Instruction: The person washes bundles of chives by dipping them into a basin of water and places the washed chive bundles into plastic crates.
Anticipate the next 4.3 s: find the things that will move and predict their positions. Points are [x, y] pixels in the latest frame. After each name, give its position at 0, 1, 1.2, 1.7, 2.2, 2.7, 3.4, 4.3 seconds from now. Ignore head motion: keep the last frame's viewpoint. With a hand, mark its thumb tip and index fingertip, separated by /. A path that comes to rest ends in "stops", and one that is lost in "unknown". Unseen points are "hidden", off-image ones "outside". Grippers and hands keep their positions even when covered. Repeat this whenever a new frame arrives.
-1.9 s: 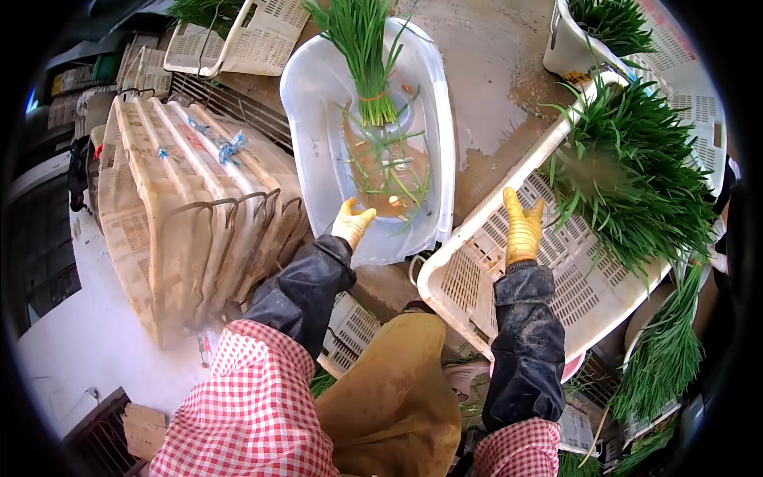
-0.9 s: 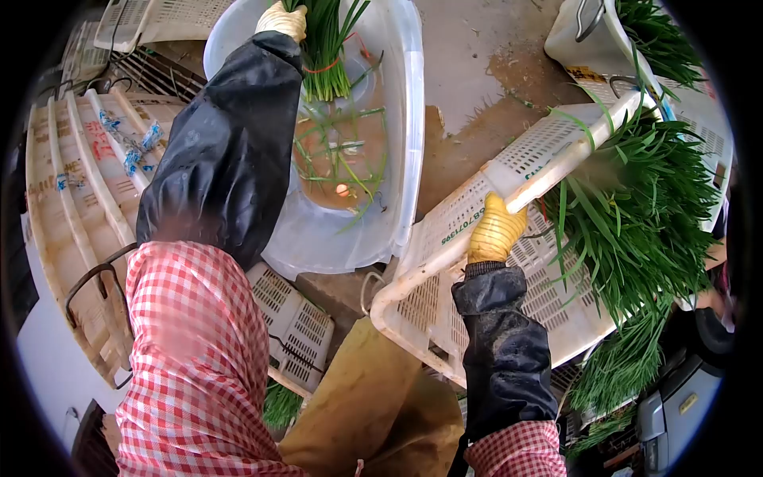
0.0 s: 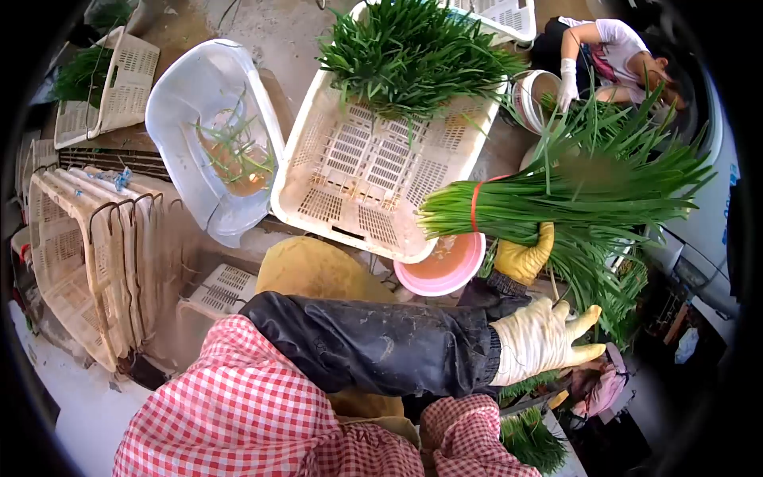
chive bundle tied with red band: [554, 200] [558, 360] [572, 359] [545, 374] [456, 327] [419, 281] [402, 284] [414, 286]
left hand: [555, 351]/[598, 338] [581, 352]/[578, 341] [599, 354]/[602, 341] [588, 358]/[581, 361] [471, 331]/[463, 318] [425, 282]/[420, 276] [398, 293]/[391, 290] [417, 282]/[414, 292]
right hand: [556, 221]/[536, 197] [540, 384]/[544, 355] [510, 444]/[490, 414] [496, 389]/[514, 368] [447, 327]/[467, 319] [413, 280]/[429, 273] [448, 277]/[445, 275] [407, 295]/[415, 290]

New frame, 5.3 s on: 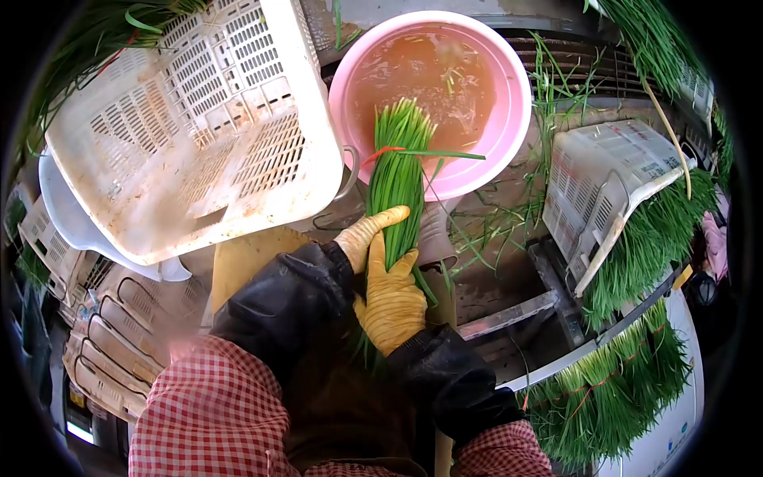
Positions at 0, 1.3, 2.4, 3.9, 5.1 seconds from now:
chive bundle tied with red band: [396, 203] [375, 230] [375, 229] [406, 225] [442, 326]
left hand: [403, 209]/[409, 214] [389, 238]/[371, 208] [377, 254]/[351, 198] [411, 267]/[399, 218] [482, 270]/[430, 188]
right hand: [363, 295]/[384, 236] [475, 172]/[458, 192] [559, 246]/[567, 246] [409, 196]/[417, 179] [470, 337]/[430, 314]

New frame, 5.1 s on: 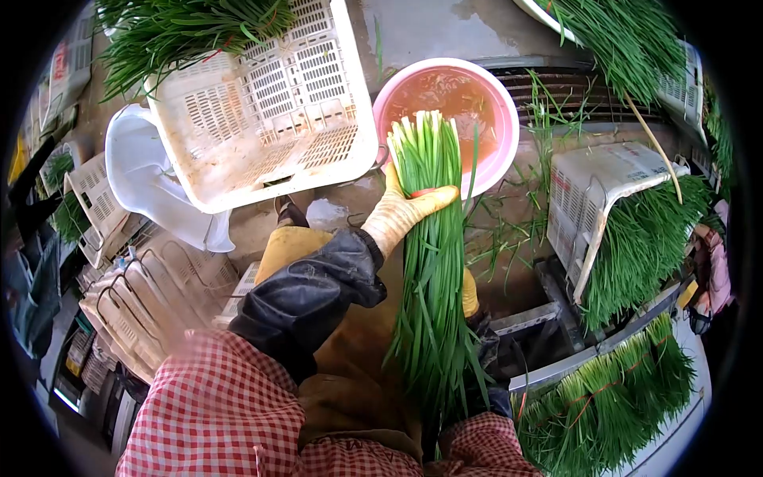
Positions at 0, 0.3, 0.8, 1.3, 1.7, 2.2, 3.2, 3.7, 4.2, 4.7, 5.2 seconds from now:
chive bundle tied with red band: [432, 238] [454, 220] [561, 288] [563, 364] [512, 220] [529, 216] [441, 210] [261, 161] outside outside hidden
left hand: [450, 189]/[425, 155] [490, 154]/[460, 107] [526, 305]/[596, 273] [423, 234]/[449, 319] [512, 268]/[511, 247] [524, 232]/[507, 200] [306, 267]/[282, 222] [284, 268]/[264, 235] [250, 251]/[234, 217] [242, 243]/[228, 208] [252, 207]/[253, 171]
right hand: [457, 268]/[429, 254] [472, 312]/[460, 285] [600, 311]/[617, 258] [509, 387]/[623, 325] [510, 346]/[517, 280] [509, 249]/[531, 220] [436, 243]/[450, 227] [300, 251]/[320, 107] outside outside [404, 252]/[417, 241]

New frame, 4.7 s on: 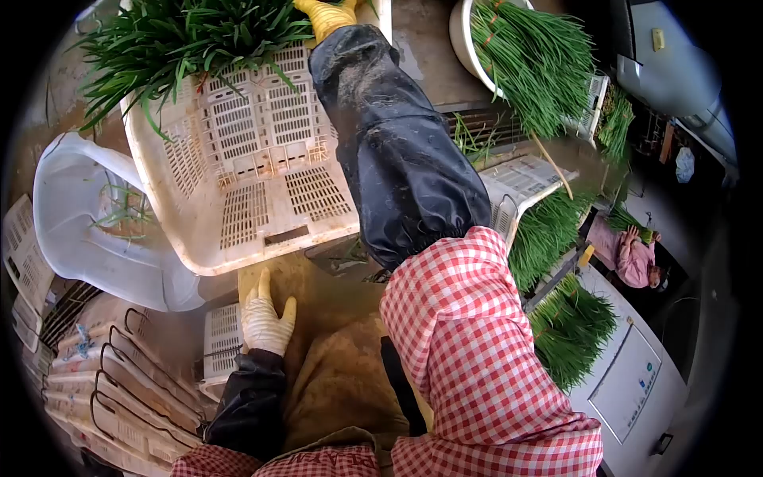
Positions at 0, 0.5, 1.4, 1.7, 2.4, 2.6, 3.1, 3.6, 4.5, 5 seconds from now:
left hand: [290, 302]/[263, 270] [314, 269]/[316, 236] [631, 415]/[635, 413] [615, 446]/[620, 444] [612, 469]/[619, 467] [626, 476]/[634, 474] [363, 443]/[351, 441] [387, 407]/[383, 400] [376, 402]/[366, 397] [305, 420]/[296, 422]
right hand: outside [417, 278]/[418, 268] [451, 357]/[444, 352] [430, 374]/[426, 371] [455, 359]/[450, 359] [453, 342]/[450, 344] [488, 334]/[484, 333] [497, 325]/[492, 319] [504, 301]/[499, 295] [493, 324]/[489, 315]

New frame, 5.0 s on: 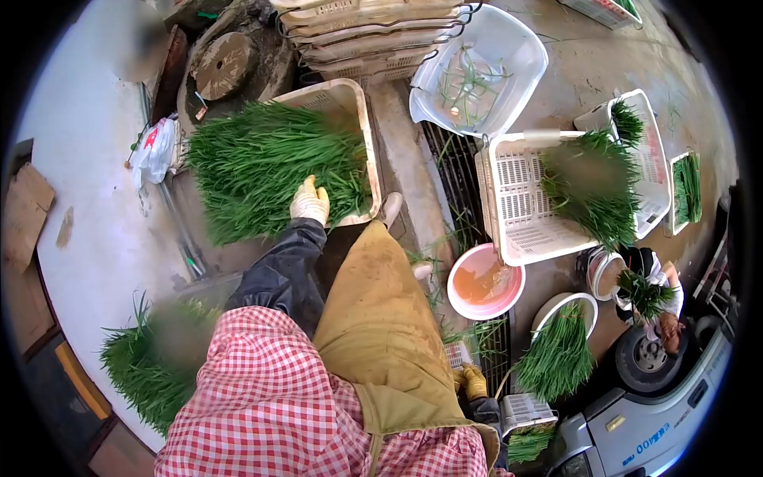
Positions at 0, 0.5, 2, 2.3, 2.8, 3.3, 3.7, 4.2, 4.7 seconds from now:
leafy chive bundle with red tie: hidden hidden [302, 134] [302, 134] [302, 134] [330, 116] [327, 133] [331, 140] [331, 140]
left hand: [321, 189]/[312, 176] [308, 181]/[297, 162] [276, 193]/[246, 201] [290, 194]/[282, 193] [278, 186]/[262, 183] [311, 129]/[315, 122] [315, 165]/[311, 150] [256, 161]/[247, 168] [250, 160]/[231, 161]
right hand: [464, 367]/[461, 363] [432, 382]/[427, 382] [325, 212]/[297, 189] [331, 196]/[322, 193] [320, 167]/[304, 149] [343, 132]/[343, 117] [368, 164]/[367, 134] [433, 258]/[431, 250] [435, 255]/[435, 249]

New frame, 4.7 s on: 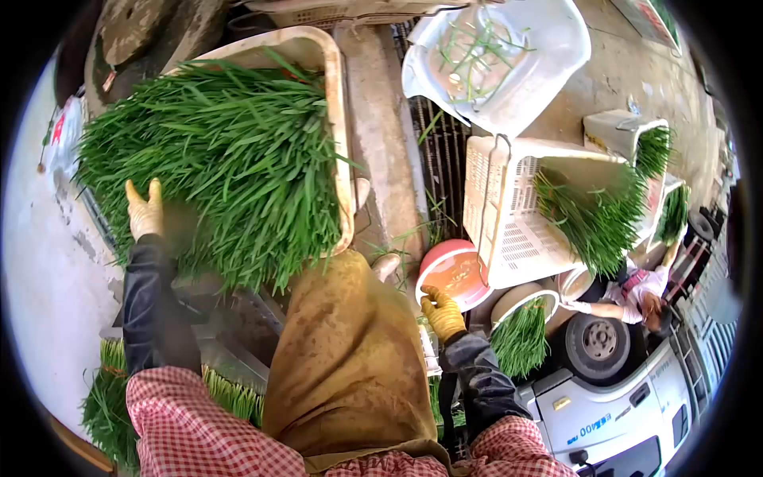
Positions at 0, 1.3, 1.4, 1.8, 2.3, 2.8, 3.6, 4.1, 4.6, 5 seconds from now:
leafy chive bundle with red tie: [286, 137] [286, 137] [286, 137] [286, 137] [262, 123] outside [613, 420] [538, 421] [567, 341] [595, 227]
left hand: [156, 178]/[131, 180] [248, 148]/[232, 78] [291, 139]/[262, 55] [262, 167]/[264, 134] [235, 145]/[248, 123] outside [644, 379]/[663, 319] [533, 378]/[525, 358] [573, 309]/[556, 294] [617, 183]/[601, 184]
right hand: [422, 302]/[422, 290] [395, 320]/[395, 308] [391, 322]/[391, 309] [406, 332]/[405, 321] [404, 350]/[404, 338] [399, 431]/[532, 374] [603, 450]/[613, 438] [543, 459]/[550, 450] [580, 382]/[596, 374] [610, 246]/[617, 239]

